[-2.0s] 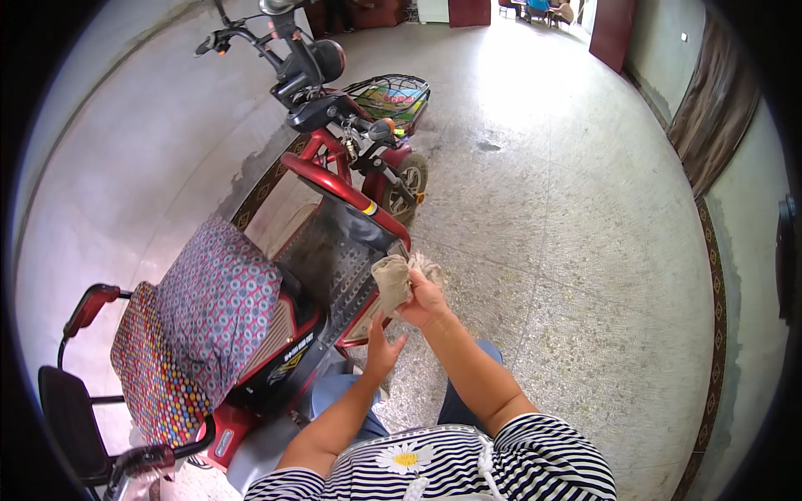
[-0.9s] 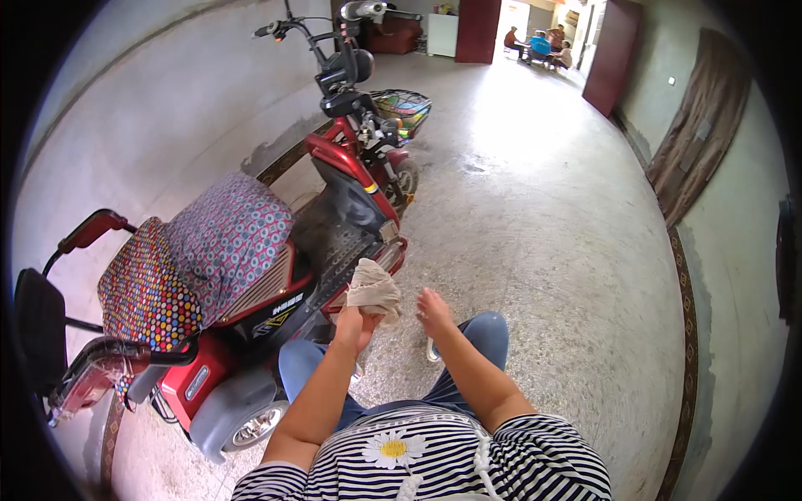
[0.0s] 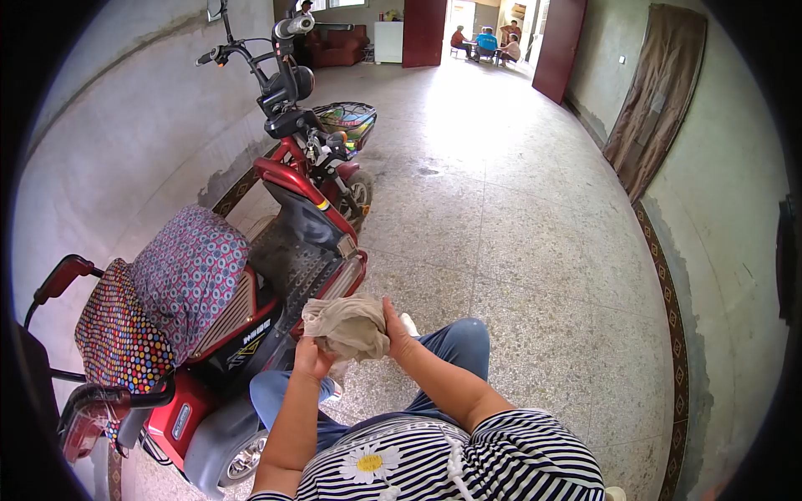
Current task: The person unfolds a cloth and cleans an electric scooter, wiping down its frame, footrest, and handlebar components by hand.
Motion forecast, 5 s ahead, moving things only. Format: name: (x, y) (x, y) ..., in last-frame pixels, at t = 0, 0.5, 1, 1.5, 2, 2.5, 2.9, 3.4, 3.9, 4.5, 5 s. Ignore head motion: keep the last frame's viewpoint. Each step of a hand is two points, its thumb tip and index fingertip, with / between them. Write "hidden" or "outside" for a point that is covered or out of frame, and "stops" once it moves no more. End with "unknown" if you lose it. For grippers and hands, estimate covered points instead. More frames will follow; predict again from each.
beige cleaning cloth: (347, 327) (345, 334) (340, 342) (334, 334) (343, 342) (351, 328) (256, 360) (188, 435) (231, 366) (173, 409) (153, 425)
left hand: (314, 319)/(329, 311) (321, 329)/(341, 322) (315, 339)/(339, 335) (302, 335)/(323, 324) (335, 347)/(340, 335) (345, 359)/(337, 342) (252, 365)/(250, 356) (179, 431)/(183, 427) (224, 373)/(226, 371) (187, 394)/(177, 393) (165, 425)/(148, 420)
right hand: (380, 295)/(356, 299) (353, 309)/(339, 309) (347, 318)/(327, 320) (370, 313)/(370, 306) (349, 330)/(341, 328) (357, 312)/(354, 309) (309, 336)/(293, 336) (319, 333)/(316, 333) (313, 325)/(310, 323) (318, 326)/(315, 325) (312, 329)/(311, 327)

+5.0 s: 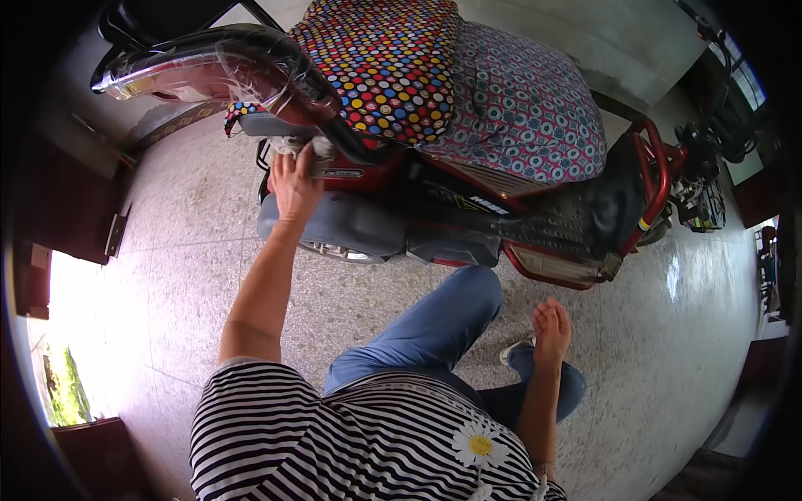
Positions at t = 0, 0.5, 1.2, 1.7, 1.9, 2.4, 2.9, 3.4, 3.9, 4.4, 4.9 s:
beige cleaning cloth: (305, 152) (282, 146) (507, 229) (518, 329) (516, 328) (525, 343) (499, 376) (541, 404) (579, 371) (597, 363) (608, 366)
wire stool with striped cushion: hidden hidden hidden hidden hidden hidden hidden (463, 396) (510, 413) (620, 384) (623, 383)
left hand: (318, 166)/(307, 142) (294, 147)/(278, 139) (504, 232)/(504, 221) (519, 306)/(526, 312) (521, 304)/(526, 312) (541, 316)/(548, 340) (516, 369)/(507, 370) (557, 398)/(547, 403) (584, 354)/(582, 367) (604, 362)/(596, 354) (608, 371)/(607, 356)
right hand: (553, 305)/(551, 298) (553, 303)/(551, 296) (568, 314)/(565, 306) (550, 332)/(550, 319) (540, 331)/(545, 320) (548, 345)/(551, 340) (521, 390)/(522, 385) (442, 407)/(436, 406) (523, 403)/(514, 405) (618, 372)/(632, 361) (619, 371)/(632, 357)

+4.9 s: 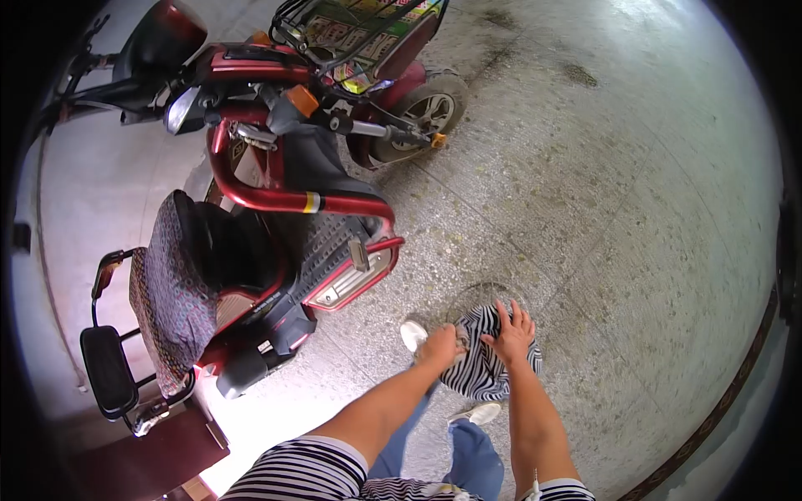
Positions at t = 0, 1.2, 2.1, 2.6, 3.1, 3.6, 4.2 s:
beige cleaning cloth: (459, 342) (474, 343) (444, 301) (424, 310) (416, 312) (413, 293) (433, 309)
wire stool with striped cushion: (494, 352) (503, 354) (480, 319) stops
left hand: (463, 347)/(449, 332) (475, 344)/(469, 338) (428, 277)/(432, 285) (399, 305)/(409, 302) (401, 302)/(400, 302) (400, 296)/(401, 296) (423, 306)/(412, 304)
right hand: (485, 336)/(501, 302) (469, 267)/(477, 262) (447, 224)/(445, 214) (420, 300)/(418, 291) (413, 297)/(418, 293) (413, 279)/(416, 268) (424, 287)/(425, 283)

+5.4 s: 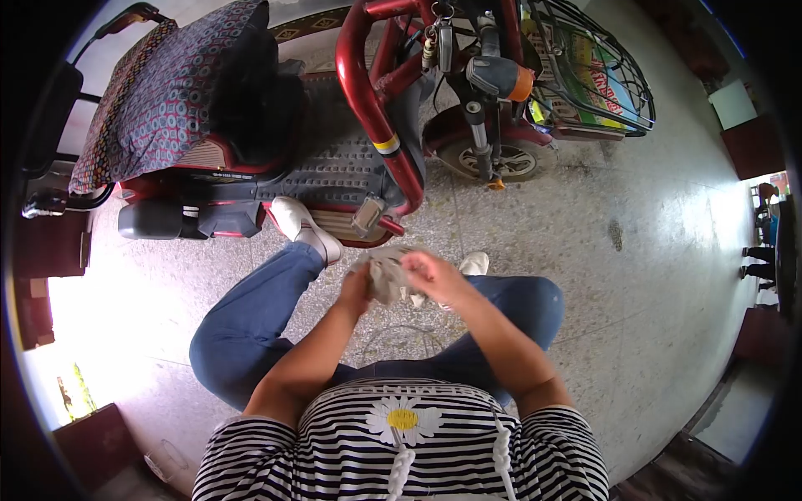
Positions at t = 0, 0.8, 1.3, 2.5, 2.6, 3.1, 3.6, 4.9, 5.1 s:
beige cleaning cloth: (388, 277) (378, 214) (379, 210) (377, 210) (380, 214) (366, 239) (447, 302) (408, 209) (409, 204)
left hand: (367, 258)/(374, 255) (385, 193)/(385, 179) (372, 213)/(381, 202) (371, 219)/(377, 208) (369, 222)/(372, 211) (357, 237)/(351, 224) (424, 287)/(427, 285) (400, 187)/(409, 186) (409, 185)/(419, 186)
right hand: (407, 271)/(405, 260) (428, 217)/(421, 211) (426, 213)/(419, 210) (409, 222)/(408, 217) (416, 224)/(415, 219) (453, 224)/(450, 218) (480, 207)/(472, 200) (466, 217)/(461, 209) (465, 219)/(459, 212)

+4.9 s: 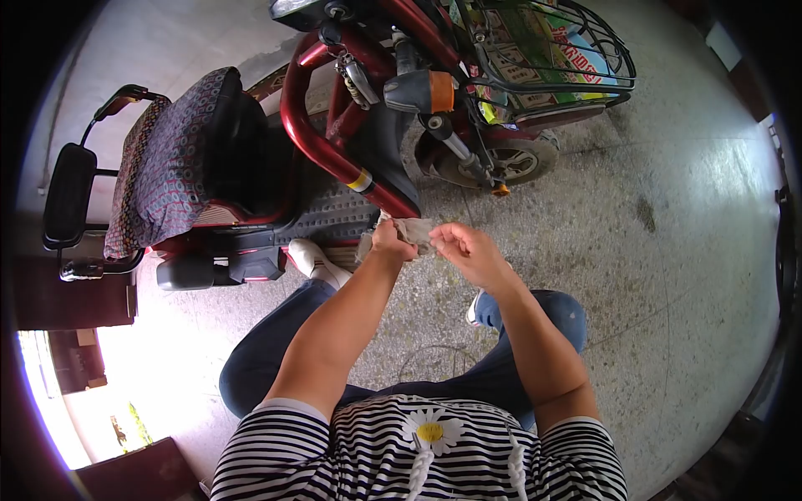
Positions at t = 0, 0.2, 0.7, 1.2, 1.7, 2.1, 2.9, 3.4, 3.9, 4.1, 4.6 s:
beige cleaning cloth: (407, 234) (404, 231) (394, 213) (400, 225) (398, 229) (395, 253) (427, 204) (421, 192) (427, 205) (424, 250) (393, 306)
left hand: (395, 215)/(405, 212) (399, 212)/(410, 211) (389, 201)/(369, 202) (396, 212)/(369, 200) (389, 221)/(366, 202) (403, 254)/(396, 243) (385, 230)/(363, 222) (397, 226)/(384, 222) (387, 229)/(367, 222) (375, 253)/(348, 234) (398, 332)/(377, 303)
right hand: (438, 240)/(434, 232) (437, 243)/(433, 236) (435, 242)/(431, 234) (434, 244)/(431, 237) (426, 244)/(424, 237) (408, 264)/(414, 240) (421, 207)/(426, 207) (424, 189)/(422, 192) (428, 208)/(433, 204) (435, 212)/(447, 205) (396, 286)/(395, 280)

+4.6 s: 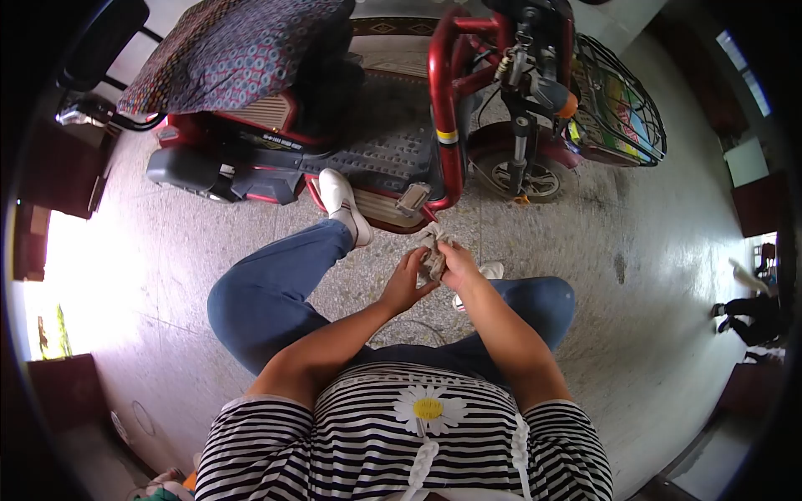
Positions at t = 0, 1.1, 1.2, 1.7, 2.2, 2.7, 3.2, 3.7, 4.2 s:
beige cleaning cloth: (431, 254) (398, 237) (395, 234) (404, 230) (414, 227) (415, 228) (430, 274) (419, 246) (422, 240)
left hand: (432, 279)/(423, 245) (412, 216)/(409, 201) (399, 211)/(400, 195) (398, 224)/(403, 206) (407, 220)/(409, 203) (406, 230)/(404, 224) (427, 269)/(420, 249) (419, 234)/(423, 204) (424, 229)/(427, 201)
right hand: (438, 238)/(435, 234) (504, 168)/(493, 167) (505, 168)/(494, 166) (501, 168)/(492, 167) (487, 165)/(478, 164) (488, 168)/(479, 166) (494, 170)/(485, 169) (510, 168)/(499, 166) (504, 169)/(495, 168)

